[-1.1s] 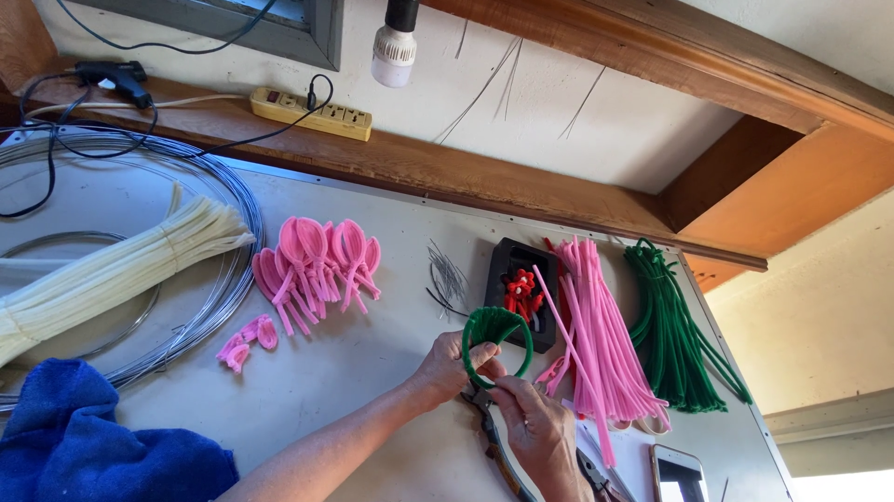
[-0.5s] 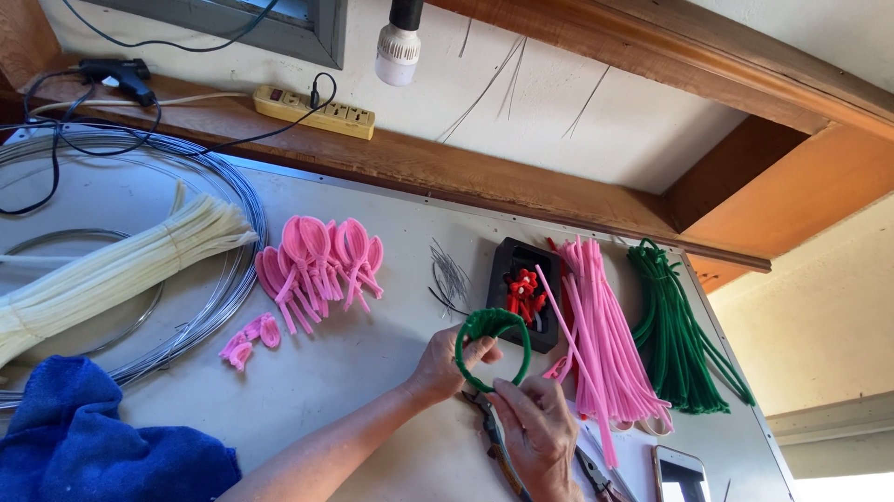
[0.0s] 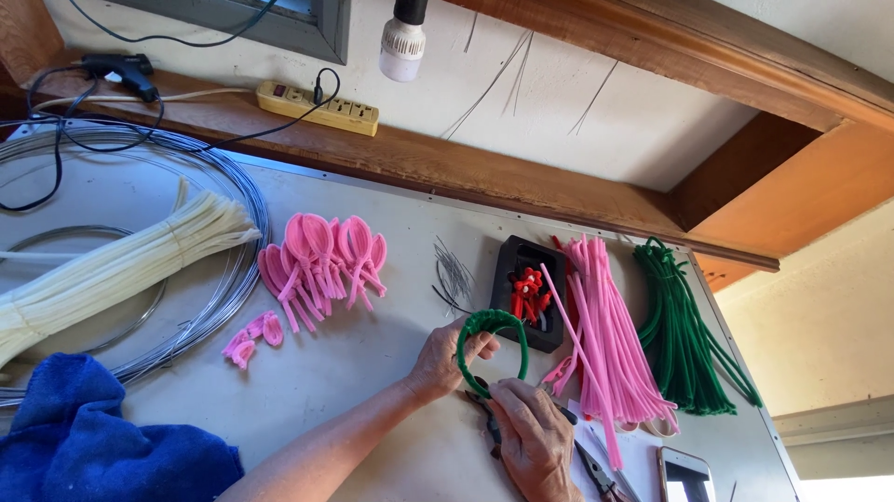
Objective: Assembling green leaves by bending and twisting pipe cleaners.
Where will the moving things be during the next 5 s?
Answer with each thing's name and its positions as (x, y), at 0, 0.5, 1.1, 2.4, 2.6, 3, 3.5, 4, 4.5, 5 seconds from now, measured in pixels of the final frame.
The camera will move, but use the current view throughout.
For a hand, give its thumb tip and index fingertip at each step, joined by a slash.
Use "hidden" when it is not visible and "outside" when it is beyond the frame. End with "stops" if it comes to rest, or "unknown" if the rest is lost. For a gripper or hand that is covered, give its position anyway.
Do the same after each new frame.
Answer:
green pipe cleaner leaf with looped frame: (492, 347) (491, 343) (500, 349) (513, 411) (517, 406) (519, 401) (537, 387) (532, 387) (524, 393) (516, 343)
left hand: (488, 333)/(491, 344) (490, 334)/(497, 347) (497, 340)/(500, 346) (512, 419)/(510, 428) (504, 410)/(519, 420) (509, 408)/(517, 411) (501, 406)/(505, 405) (507, 384)/(501, 376) (512, 391)/(516, 381) (504, 351)/(497, 344)
right hand: (494, 402)/(494, 386) (488, 402)/(507, 383) (507, 383)/(501, 385) (517, 387)/(511, 381) (521, 386)/(514, 388) (524, 383)/(514, 390) (551, 367)/(539, 371) (543, 370)/(530, 376) (534, 374)/(524, 380) (504, 382)/(510, 376)

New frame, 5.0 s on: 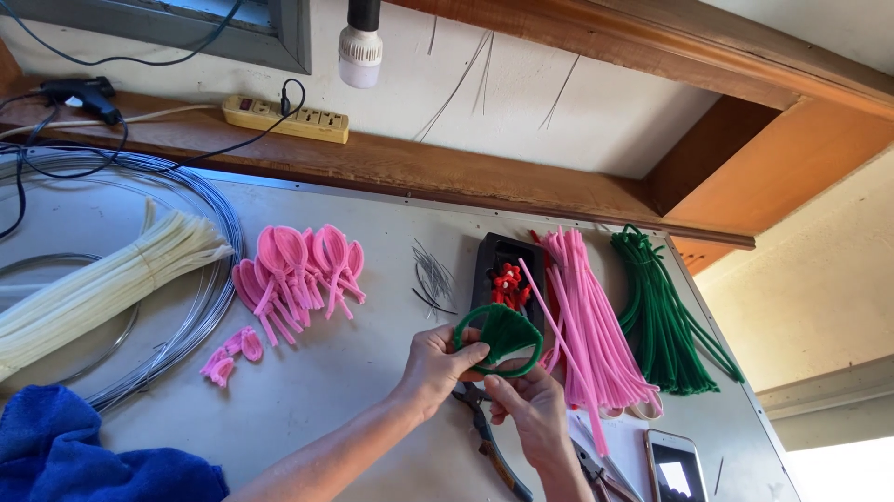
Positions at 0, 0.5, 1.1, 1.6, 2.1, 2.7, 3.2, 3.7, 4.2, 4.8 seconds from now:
green pipe cleaner leaf with looped frame: (499, 339) (490, 361) (488, 385) (484, 363) (489, 369) (482, 366) (487, 374) (510, 357) (506, 359) (492, 362)
left hand: (487, 348)/(480, 341) (508, 391)/(503, 370) (494, 379)/(496, 360) (485, 368)/(483, 344) (496, 377)/(493, 353) (484, 368)/(487, 348) (488, 378)/(489, 364) (511, 390)/(516, 368) (498, 371)/(502, 372) (489, 356)/(485, 361)
right hand: (489, 378)/(495, 372) (518, 366)/(519, 371) (519, 369)/(516, 364) (507, 381)/(503, 362) (523, 369)/(516, 366) (512, 375)/(512, 369) (499, 377)/(499, 363) (519, 372)/(517, 364) (507, 379)/(504, 381) (516, 376)/(517, 374)

